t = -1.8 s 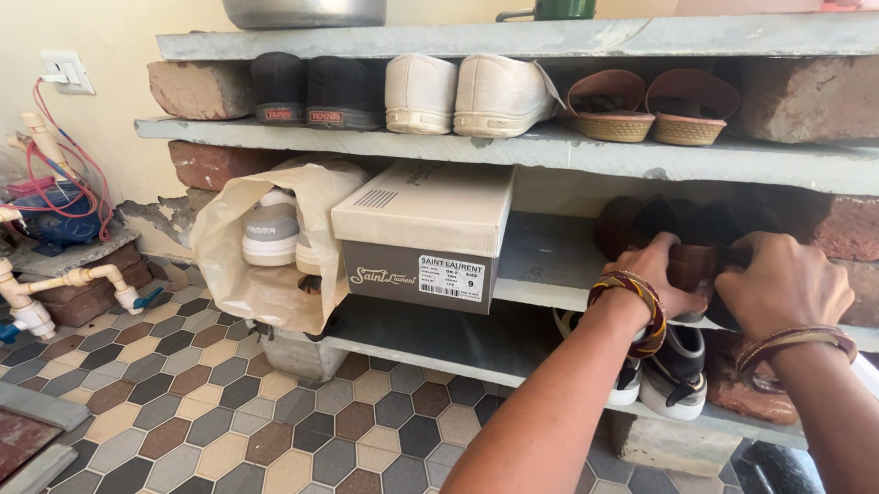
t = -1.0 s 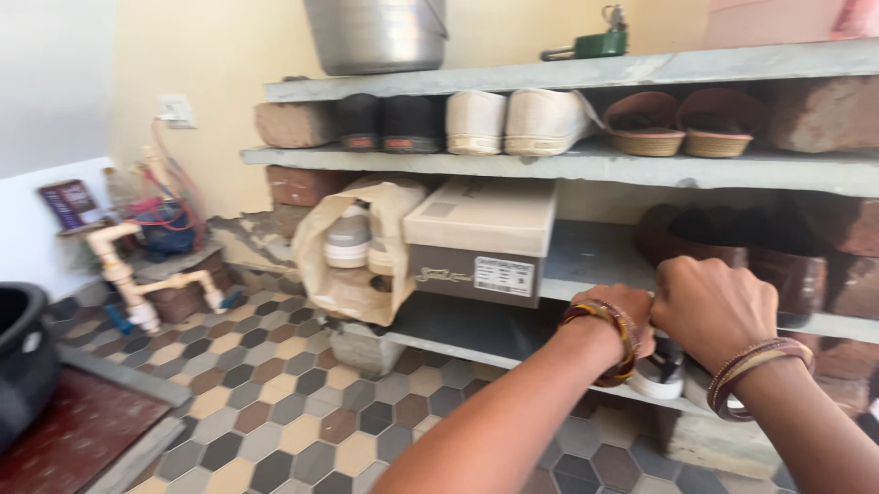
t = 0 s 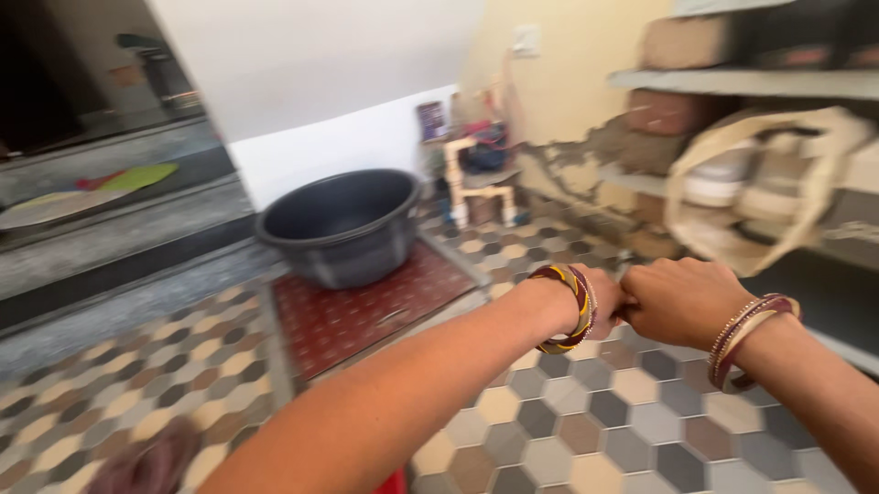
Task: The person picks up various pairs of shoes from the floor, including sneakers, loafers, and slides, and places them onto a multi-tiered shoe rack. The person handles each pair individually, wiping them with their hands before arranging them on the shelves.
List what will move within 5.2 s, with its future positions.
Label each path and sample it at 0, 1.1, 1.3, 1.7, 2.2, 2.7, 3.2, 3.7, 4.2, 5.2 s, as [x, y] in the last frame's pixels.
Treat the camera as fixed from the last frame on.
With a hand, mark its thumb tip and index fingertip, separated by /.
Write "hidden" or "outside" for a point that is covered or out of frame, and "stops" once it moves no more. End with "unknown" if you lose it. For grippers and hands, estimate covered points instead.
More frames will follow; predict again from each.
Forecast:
black and red clog: hidden [323, 482] [323, 482] [346, 470] [371, 432] [388, 422] [396, 413] [425, 396] [471, 382] [431, 390]
left hand: [614, 322]/[626, 315] [293, 414]/[304, 400] [313, 413]/[323, 403] [331, 450]/[332, 438] [359, 460]/[347, 424] [366, 426]/[371, 403] [376, 404]/[391, 377] [399, 380]/[413, 356] [447, 433]/[451, 425] [394, 359]/[449, 362]
right hand: [627, 313]/[645, 309] [316, 417]/[332, 403] [350, 439]/[359, 424] [348, 468]/[358, 429] [404, 433]/[398, 403] [390, 474]/[371, 431] [482, 375]/[491, 331] [494, 376]/[503, 332] [504, 358]/[498, 336] [465, 369]/[471, 336]

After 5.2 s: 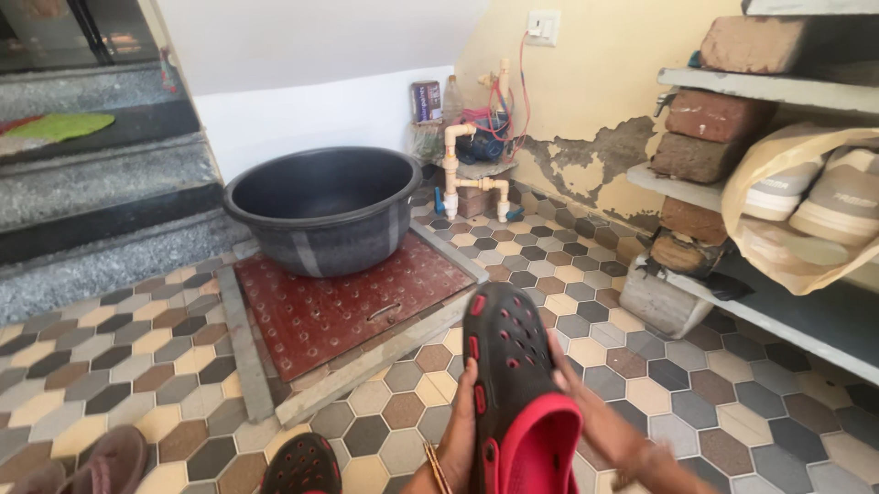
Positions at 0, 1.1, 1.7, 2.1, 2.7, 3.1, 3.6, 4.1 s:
black and red clog: [519, 405] [498, 393] [528, 400] [616, 410] [863, 454] outside outside outside
left hand: [470, 366]/[527, 370] [435, 336]/[502, 337] [464, 344]/[527, 351] [554, 336]/[558, 368] [822, 425]/[806, 412] outside outside outside
right hand: [558, 381]/[547, 341] [568, 445]/[557, 415] [582, 406]/[575, 340] [662, 391]/[658, 371] outside outside outside outside

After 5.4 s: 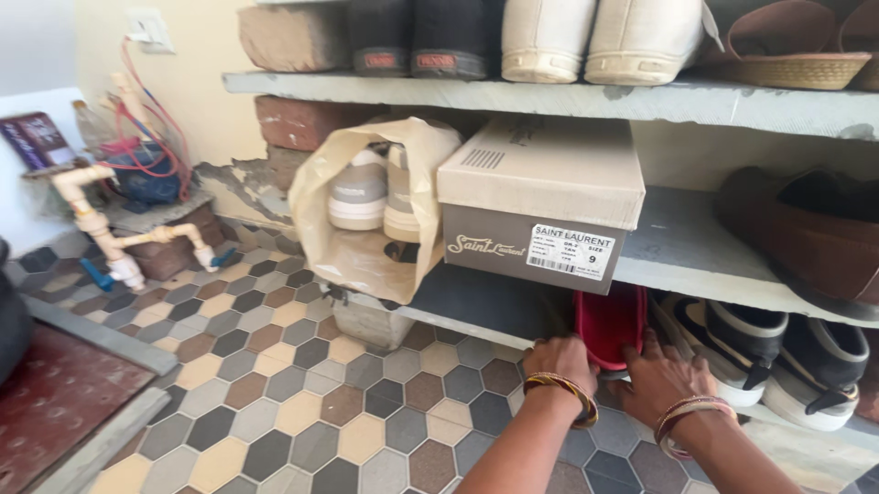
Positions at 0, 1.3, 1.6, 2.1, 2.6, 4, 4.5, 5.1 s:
black and red clog: [610, 322] hidden hidden hidden hidden hidden [565, 354] [565, 354]
black and red clog: outside outside outside outside outside outside outside [233, 490]
left hand: [595, 370]/[577, 363] outside outside outside outside outside outside outside/[64, 466]
right hand: [612, 386]/[629, 345] outside outside outside outside outside outside/[68, 480] outside/[151, 443]

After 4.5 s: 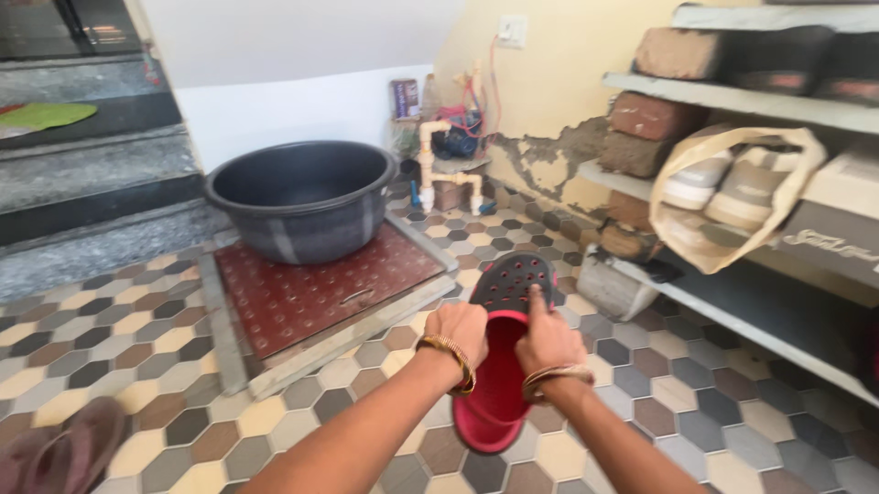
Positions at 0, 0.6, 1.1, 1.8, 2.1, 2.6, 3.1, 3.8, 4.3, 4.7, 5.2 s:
black and red clog: [500, 357] [562, 341] [587, 339] [614, 295] [600, 312] [639, 367] [622, 352] [628, 353] [598, 312] [710, 334] [834, 314]
left hand: [474, 336]/[470, 333] [532, 330]/[503, 281] [555, 322]/[546, 261] [583, 305]/[555, 258] [570, 302]/[555, 253] [627, 314]/[618, 320] [593, 347]/[567, 288] [605, 325]/[597, 295] [570, 313]/[544, 293] [705, 381]/[668, 324] [822, 391]/[798, 345]
right hand: [535, 337]/[539, 283] [588, 325]/[588, 280] [615, 325]/[619, 269] [586, 368]/[594, 329] [598, 367]/[613, 366] [675, 334]/[664, 318] [628, 347]/[619, 303] [642, 312]/[643, 295] [649, 370]/[680, 336] [726, 384]/[744, 368] [843, 359]/[872, 352]

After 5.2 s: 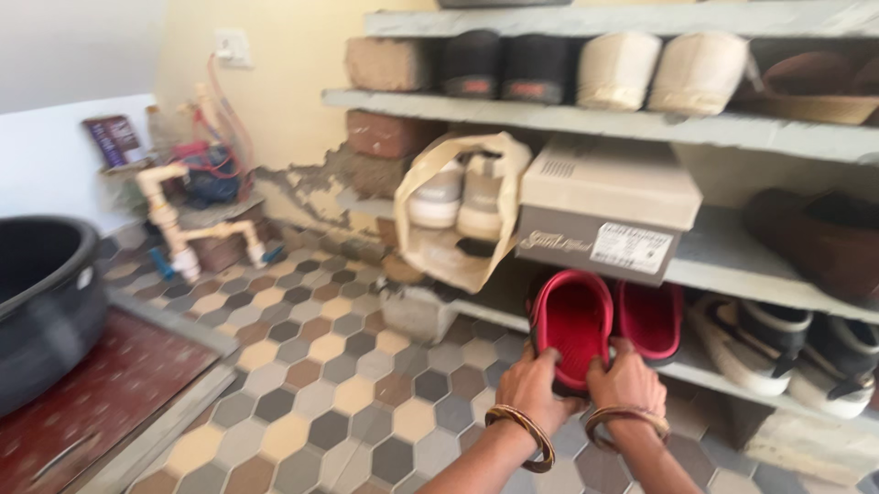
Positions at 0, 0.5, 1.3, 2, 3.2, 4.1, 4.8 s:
black and red clog: [571, 327] [584, 321] [587, 308] stops
left hand: [583, 409]/[556, 363] [589, 395]/[559, 350] [586, 364]/[562, 343] [587, 352]/[567, 332] [504, 372]/[505, 361] [316, 419]/[311, 419] outside
right hand: [595, 357]/[614, 340] [631, 348]/[677, 329] [629, 356]/[665, 356] [605, 353]/[647, 352] [527, 369]/[527, 351] [335, 411]/[339, 418] outside

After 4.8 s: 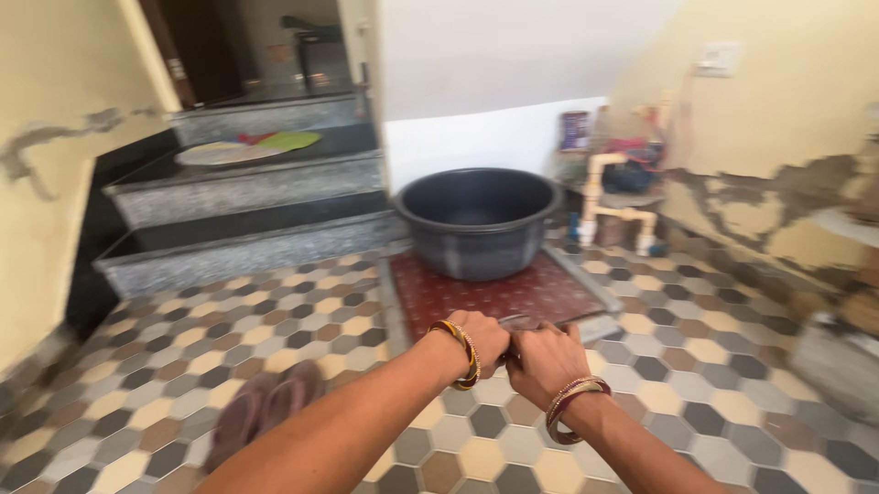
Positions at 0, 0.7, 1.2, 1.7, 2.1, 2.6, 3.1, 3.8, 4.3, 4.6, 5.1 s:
brown flip-flop: [291, 398] [291, 398] [291, 398] [298, 394] [344, 409] [373, 400] [488, 380] [793, 433] outside outside outside
left hand: [489, 359]/[487, 355] [322, 386]/[321, 383] [280, 360]/[281, 362] [287, 398]/[281, 388] [330, 394]/[332, 391] [398, 372]/[405, 375] [483, 337]/[492, 334] [773, 416]/[737, 364] outside outside outside
right hand: [513, 360]/[520, 359] [329, 401]/[331, 379] [322, 381]/[331, 362] [314, 400]/[322, 377] [361, 394]/[349, 374] [401, 382]/[378, 342] [492, 369]/[509, 351] [833, 421]/[829, 397] outside outside outside

